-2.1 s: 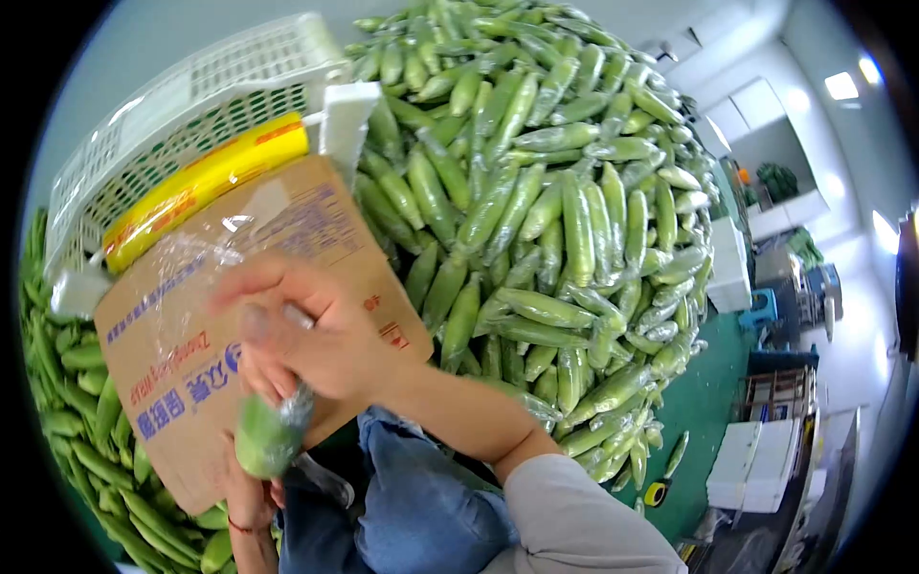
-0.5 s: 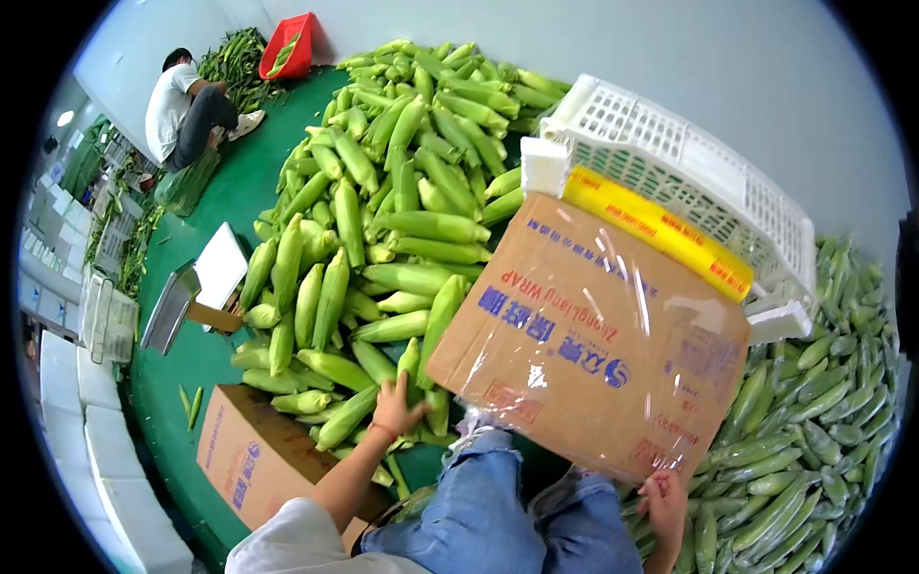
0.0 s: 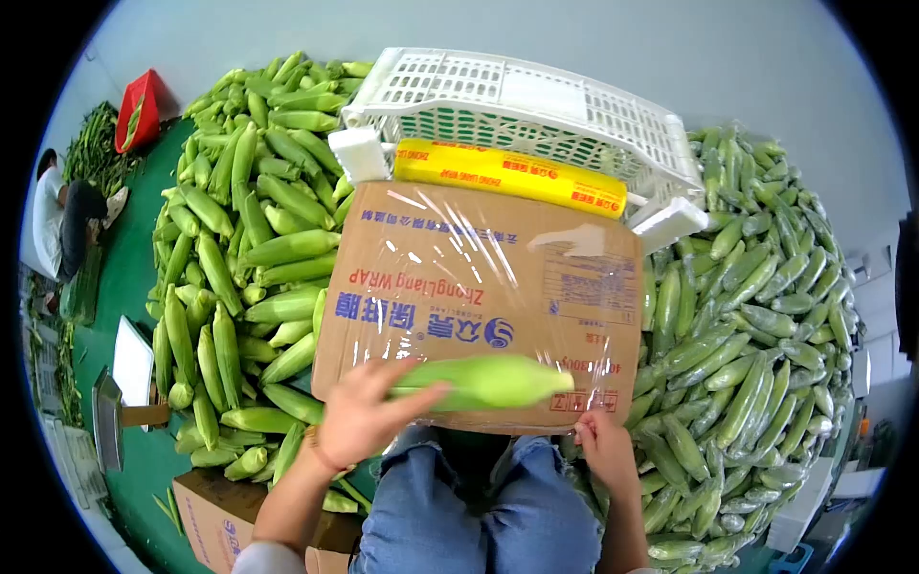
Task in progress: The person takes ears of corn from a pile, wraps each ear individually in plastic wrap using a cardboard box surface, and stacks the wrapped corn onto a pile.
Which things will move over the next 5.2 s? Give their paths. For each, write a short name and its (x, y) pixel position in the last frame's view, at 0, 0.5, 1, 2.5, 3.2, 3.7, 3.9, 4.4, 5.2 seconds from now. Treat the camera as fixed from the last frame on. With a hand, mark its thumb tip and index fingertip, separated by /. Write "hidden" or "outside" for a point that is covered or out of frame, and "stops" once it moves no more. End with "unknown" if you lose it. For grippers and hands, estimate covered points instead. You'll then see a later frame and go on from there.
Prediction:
ear of corn: (481, 382) (485, 342) (495, 389) (521, 377) (583, 391) hidden hidden hidden hidden
left hand: (404, 410)/(424, 379) (430, 392)/(430, 367) (494, 398)/(483, 359) (501, 282)/(505, 246) (513, 428)/(525, 382) (480, 365)/(495, 332) (439, 282)/(442, 255) (315, 397)/(309, 393) (429, 388)/(461, 353)
right hand: (581, 428)/(584, 427) (517, 348)/(539, 326) (512, 357)/(538, 350) (552, 360)/(469, 391) (642, 355)/(652, 302) (740, 450)/(731, 439) (603, 345)/(617, 318) (582, 414)/(583, 415) (576, 416)/(581, 416)

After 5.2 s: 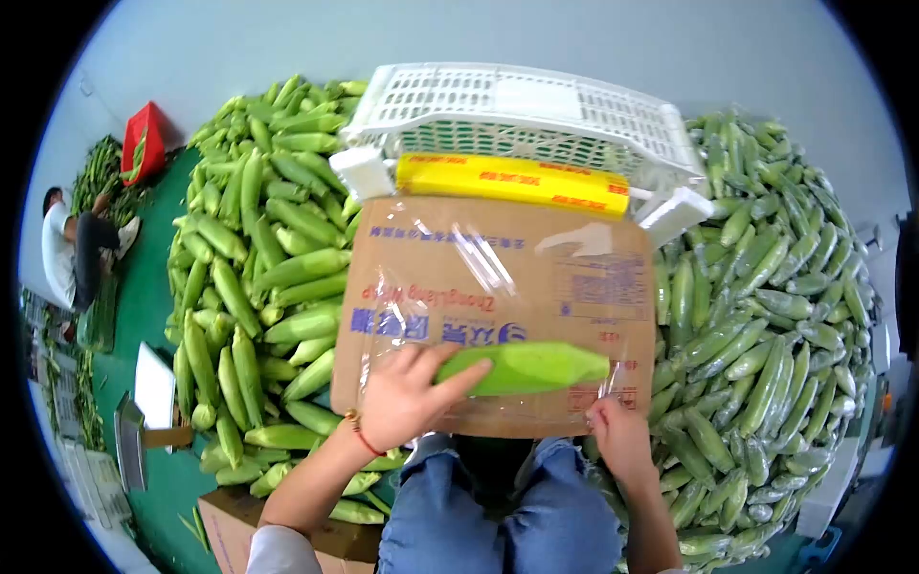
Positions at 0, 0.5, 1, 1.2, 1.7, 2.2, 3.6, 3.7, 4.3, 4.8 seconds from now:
ear of corn: (517, 367) (500, 339) (508, 393) (514, 364) (481, 378) (531, 370) hidden hidden hidden hidden
left hand: (444, 396)/(472, 359) (427, 387)/(425, 368) (508, 406)/(498, 356) (508, 357)/(491, 303) (486, 267)/(486, 234) (510, 300)/(488, 232) (487, 378)/(499, 327) (467, 343)/(467, 292) (376, 411)/(375, 410) (380, 417)/(360, 404)
right hand: (594, 416)/(598, 415) (537, 336)/(557, 312) (521, 368)/(543, 359) (516, 376)/(532, 335) (521, 404)/(519, 351) (565, 363)/(499, 404) (774, 439)/(767, 423) (699, 373)/(703, 354) (615, 414)/(615, 417) (605, 410)/(603, 412)

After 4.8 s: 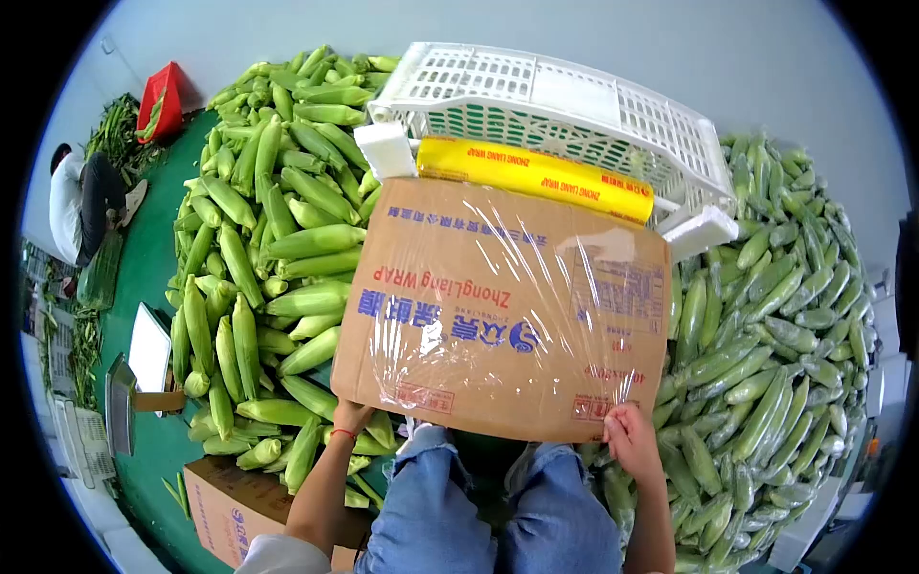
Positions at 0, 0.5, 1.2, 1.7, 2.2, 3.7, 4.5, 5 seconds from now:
ear of corn: hidden (340, 351) (507, 317) (517, 376) (516, 377) (538, 373) (681, 461) hidden
left hand: (377, 401)/(358, 385) (343, 406)/(330, 363) (427, 375)/(432, 355) (509, 379)/(512, 330) (513, 369)/(505, 351) (475, 295)/(480, 299) (597, 457)/(649, 435) (455, 309)/(449, 258)
right hand: (608, 421)/(606, 423) (595, 427)/(601, 415) (546, 327)/(568, 313) (538, 355)/(558, 347) (520, 400)/(536, 351) (557, 427)/(574, 371) (717, 464)/(699, 443) (641, 379)/(654, 361)

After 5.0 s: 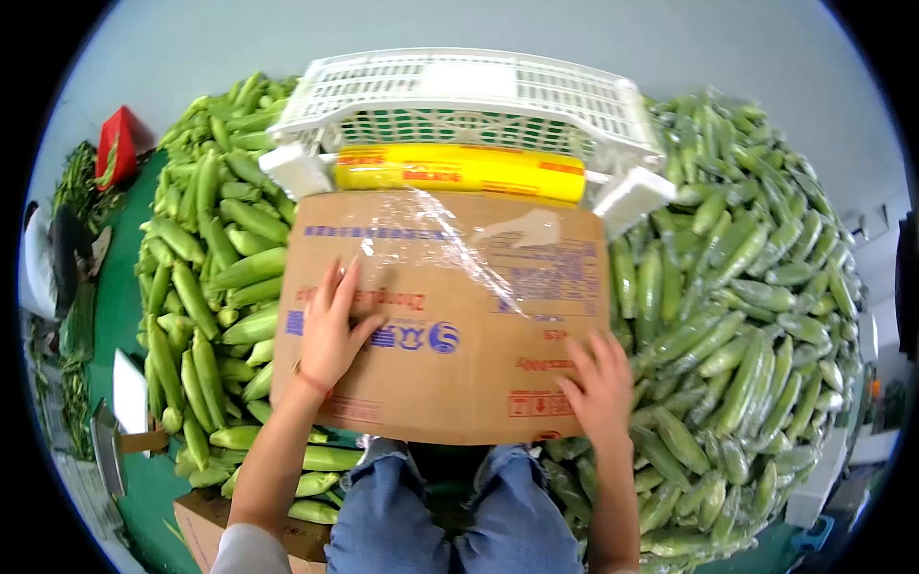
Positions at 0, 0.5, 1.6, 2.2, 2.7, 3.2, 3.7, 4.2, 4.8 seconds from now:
ear of corn: hidden hidden (449, 368) (440, 346) (439, 339) (413, 319) (439, 486) (442, 403) (497, 378)
left hand: (370, 317)/(355, 267) (317, 396)/(317, 389) (434, 396)/(459, 357) (430, 311)/(423, 308) (430, 280)/(418, 266) (415, 287)/(411, 229) (418, 272)/(420, 222) (393, 308)/(408, 274) (443, 416)/(432, 375)
right hand: (581, 367)/(594, 346) (564, 395)/(563, 399) (531, 396)/(530, 384) (465, 330)/(478, 327) (439, 376)/(448, 331) (428, 355)/(426, 303) (469, 500)/(454, 445) (469, 370)/(407, 413) (585, 291)/(590, 273)

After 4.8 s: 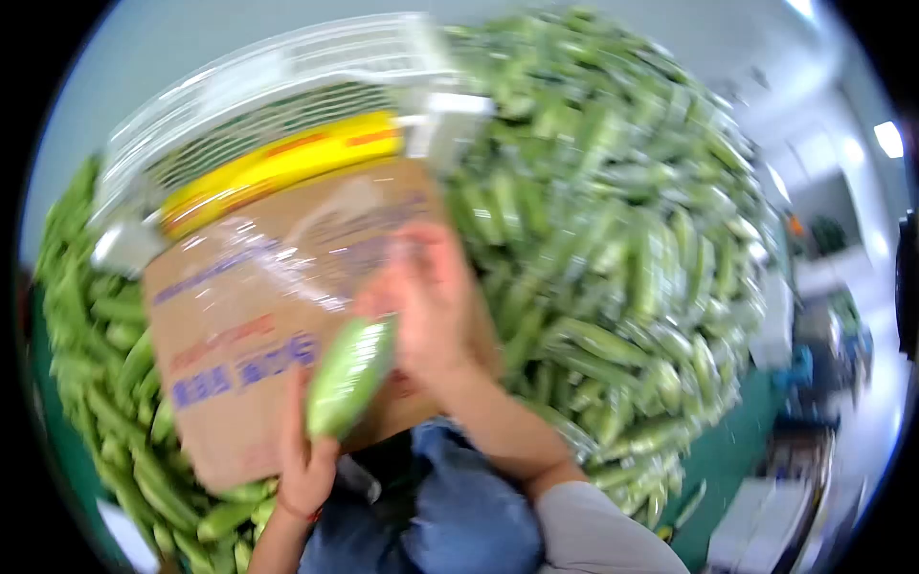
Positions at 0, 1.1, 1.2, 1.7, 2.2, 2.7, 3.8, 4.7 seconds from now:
ear of corn: hidden hidden hidden (187, 501) (238, 479) (187, 459) (292, 393) (283, 394)
left hand: (330, 427)/(307, 390) (253, 408)/(234, 372) (232, 363)/(218, 330) (242, 478)/(237, 480) (240, 470)/(232, 494) (215, 512)/(191, 478) (280, 387)/(252, 371) (296, 397)/(243, 344)
right hand: (390, 250)/(394, 227) (572, 312)/(583, 285) (433, 332)/(424, 291) (454, 373)/(458, 373) (446, 376)/(447, 376) (442, 382)/(443, 381) (313, 354)/(339, 344) (314, 414)/(281, 362)

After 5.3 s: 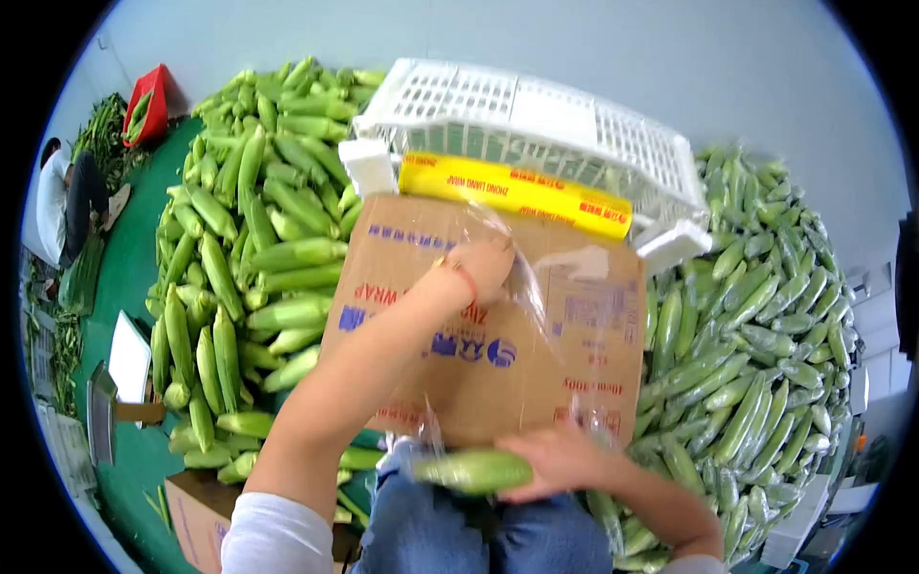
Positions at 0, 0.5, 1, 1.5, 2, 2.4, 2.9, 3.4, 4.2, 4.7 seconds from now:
ear of corn: (474, 471) (524, 383) (527, 383) (619, 390) (750, 522) (756, 536) (756, 536) (756, 536) hidden hidden
left hand: (507, 292)/(510, 245) (502, 297)/(511, 242) (421, 319)/(442, 337) (527, 453)/(511, 369) (503, 416)/(519, 377) (483, 406)/(503, 376) (502, 416)/(515, 387) (455, 384)/(473, 357) (466, 397)/(484, 366) (494, 414)/(508, 386)
right hand: (504, 488)/(503, 436) (551, 363)/(469, 411) (591, 398)/(595, 366) (707, 360)/(703, 324) (762, 519)/(755, 518) (724, 527)/(742, 532) (726, 523)/(741, 523) (720, 540)/(735, 535) outside/(610, 569) (696, 520)/(716, 514)

